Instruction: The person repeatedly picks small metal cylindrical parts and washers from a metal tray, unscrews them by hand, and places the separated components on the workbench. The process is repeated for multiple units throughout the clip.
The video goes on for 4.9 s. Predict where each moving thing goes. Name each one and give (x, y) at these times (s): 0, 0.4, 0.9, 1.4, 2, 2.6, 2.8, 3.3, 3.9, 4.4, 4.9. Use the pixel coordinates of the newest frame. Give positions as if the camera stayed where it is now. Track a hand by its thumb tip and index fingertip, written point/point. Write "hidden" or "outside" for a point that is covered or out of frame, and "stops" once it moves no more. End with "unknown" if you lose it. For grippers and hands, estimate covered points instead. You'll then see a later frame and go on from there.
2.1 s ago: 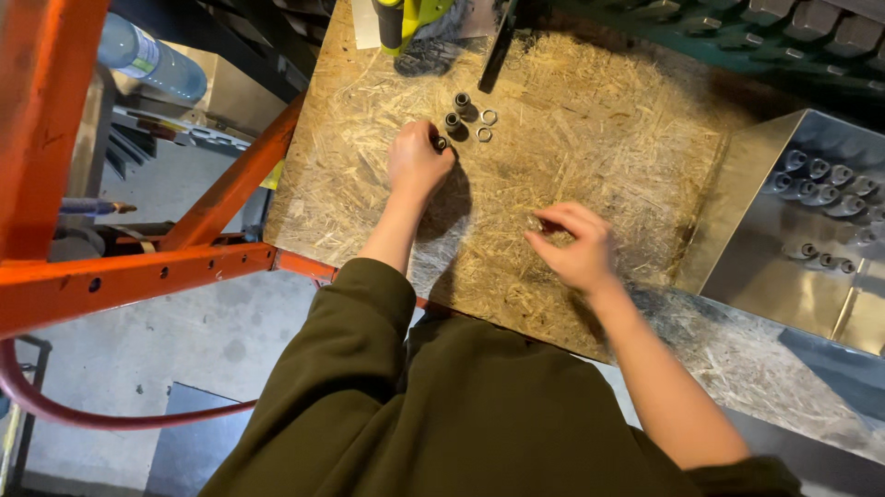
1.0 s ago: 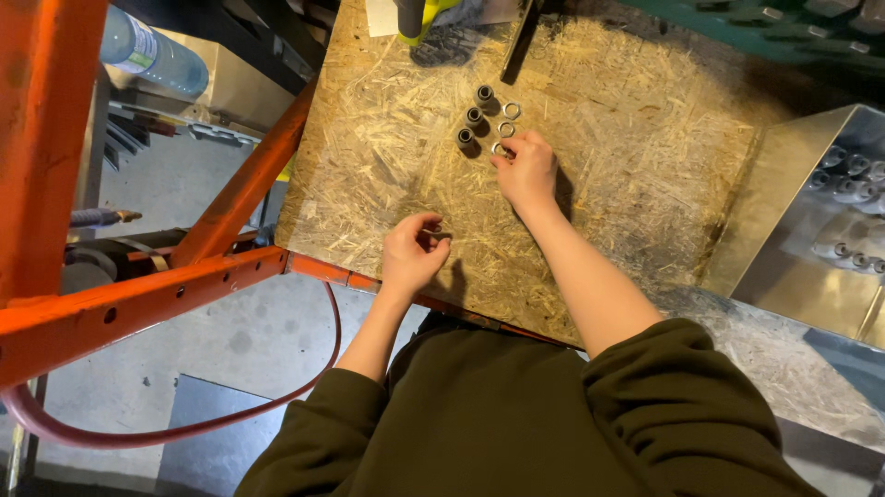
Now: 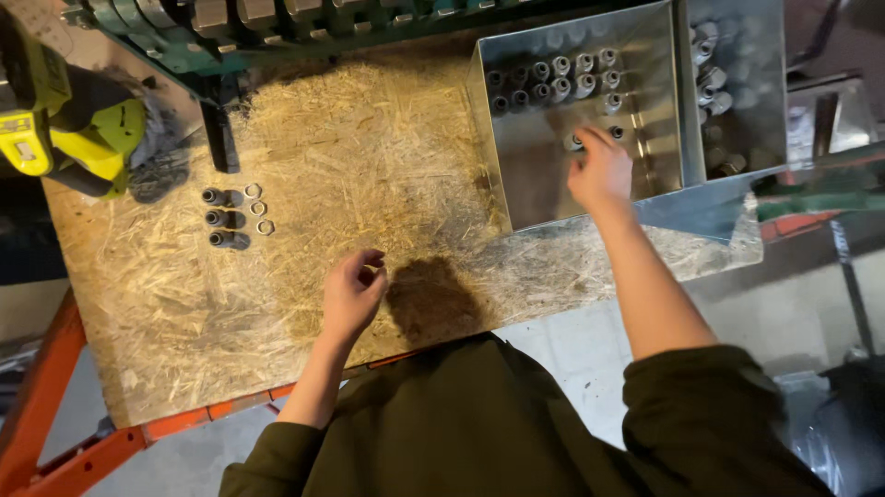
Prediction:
grey metal cylindrical fitting: (574, 142) (572, 138) (433, 260) (388, 305) (381, 316) (380, 325) (380, 323) (375, 330) stops
thin silver ring nut: hidden hidden hidden (407, 297) (396, 312) (392, 326) (393, 322) (386, 334) stops
left hand: (384, 274)/(383, 258) (383, 280)/(383, 265) (401, 291)/(393, 265) (398, 312)/(383, 287) (395, 321)/(382, 296) (395, 327)/(381, 302) (395, 327)/(383, 302) (388, 330)/(377, 307) stops
right hand: (574, 160)/(575, 132) (566, 150)/(569, 128) (440, 270)/(447, 233) (406, 313)/(404, 289) (397, 329)/(388, 303) (386, 341)/(383, 314) (391, 336)/(387, 313) (381, 352)/(375, 320) (378, 346)/(371, 322) (385, 351)/(377, 321) (385, 350)/(376, 319)

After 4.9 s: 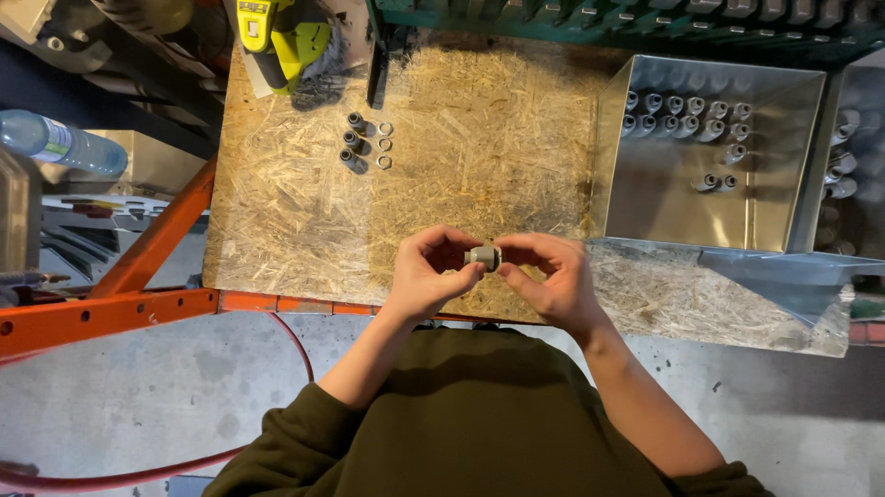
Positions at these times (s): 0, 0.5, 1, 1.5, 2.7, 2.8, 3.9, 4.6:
grey metal cylindrical fitting: (481, 257) (478, 254) (477, 250) (475, 249) (473, 246) (472, 244) (350, 188) (348, 181)
thin silver ring nut: (498, 257) (496, 255) (495, 249) (494, 250) (492, 247) (492, 246) (459, 228) (388, 188)
left hand: (485, 270)/(479, 248) (482, 266)/(477, 245) (484, 262)/(478, 240) (482, 261)/(475, 239) (480, 258)/(473, 235) (479, 258)/(472, 236) (361, 193)/(348, 185) (361, 201)/(337, 181)
right hand: (491, 273)/(495, 243) (491, 269)/(494, 244) (489, 269)/(492, 237) (487, 265)/(492, 238) (485, 263)/(490, 239) (485, 264)/(490, 241) (451, 236)/(452, 219) (388, 196)/(394, 180)

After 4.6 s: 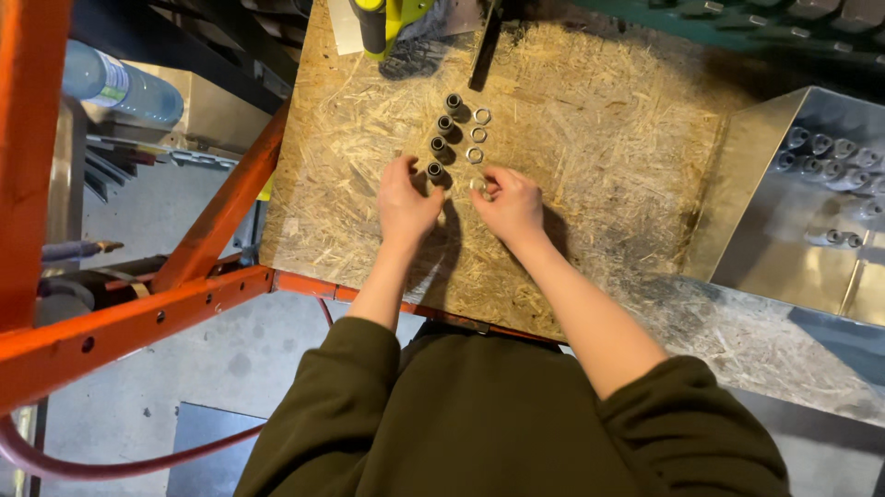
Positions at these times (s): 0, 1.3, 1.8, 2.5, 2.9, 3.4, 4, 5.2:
grey metal cylindrical fitting: (826, 237) (826, 237) (793, 251) (735, 277) (627, 275) (629, 298) (632, 304) (621, 297)
thin silver ring nut: hidden hidden hidden hidden (647, 280) (654, 305) (662, 314) (647, 304)
left hand: (442, 192)/(420, 165) (513, 247)/(515, 235) (569, 262)/(572, 251) (602, 266)/(608, 248) (624, 284)/(621, 254) (624, 306)/(621, 274) (626, 306)/(616, 280) (619, 300)/(611, 274)
right hand: (474, 191)/(484, 175) (725, 236)/(735, 226) (802, 247)/(807, 217) (709, 281)/(744, 245) (631, 292)/(650, 270) (636, 316)/(652, 292) (646, 325)/(657, 306) (625, 320)/(645, 292)

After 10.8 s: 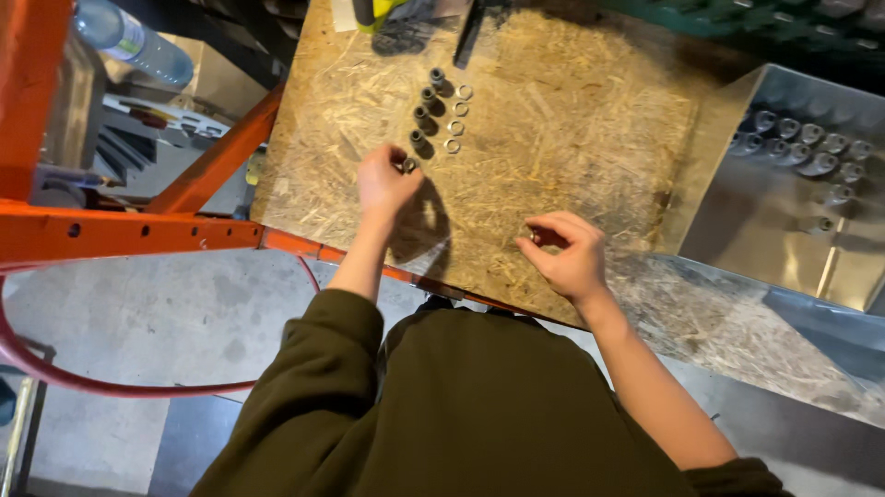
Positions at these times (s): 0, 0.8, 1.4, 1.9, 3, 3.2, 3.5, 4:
thin silver ring nut: (534, 235) (443, 161) stops
grey metal cylindrical fitting: (821, 225) (821, 225) (821, 225) (821, 225) (638, 236) (601, 224) (575, 224) (559, 233)
left hand: (416, 169)/(403, 161) (406, 201)/(391, 176) (422, 217)/(421, 202) (534, 237)/(542, 226) (585, 242)/(591, 222) (580, 235)/(582, 208) (573, 237)/(571, 208) (556, 244)/(552, 222)
right hand: (518, 238)/(528, 221) (442, 171)/(447, 157) (484, 191)/(490, 175) (736, 253)/(754, 239) (626, 246)/(647, 228) (593, 239)/(605, 216) (572, 238)/(588, 218) (569, 245)/(576, 221)

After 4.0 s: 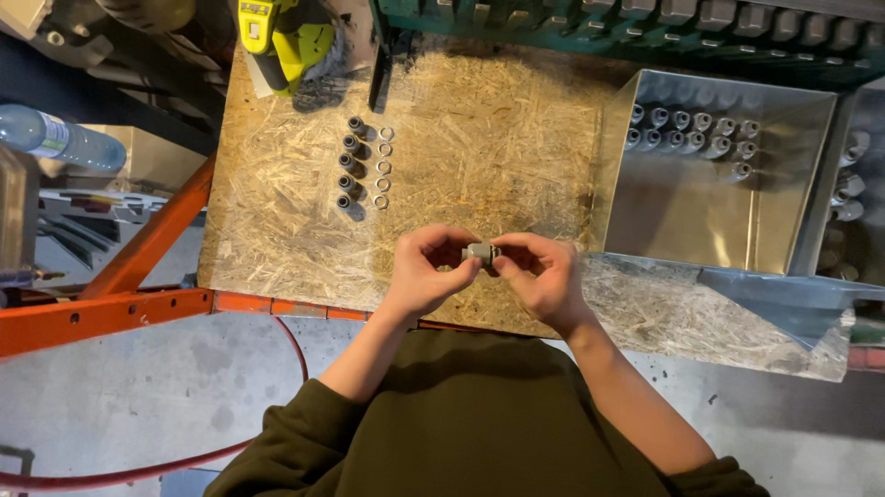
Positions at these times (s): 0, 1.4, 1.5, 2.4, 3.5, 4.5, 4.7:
right hand: (489, 263)/(492, 240) (486, 273)/(489, 251) (483, 277)/(489, 247) (485, 277)/(487, 255) (479, 284)/(482, 251) (484, 287)/(490, 258) (486, 283)/(489, 259)

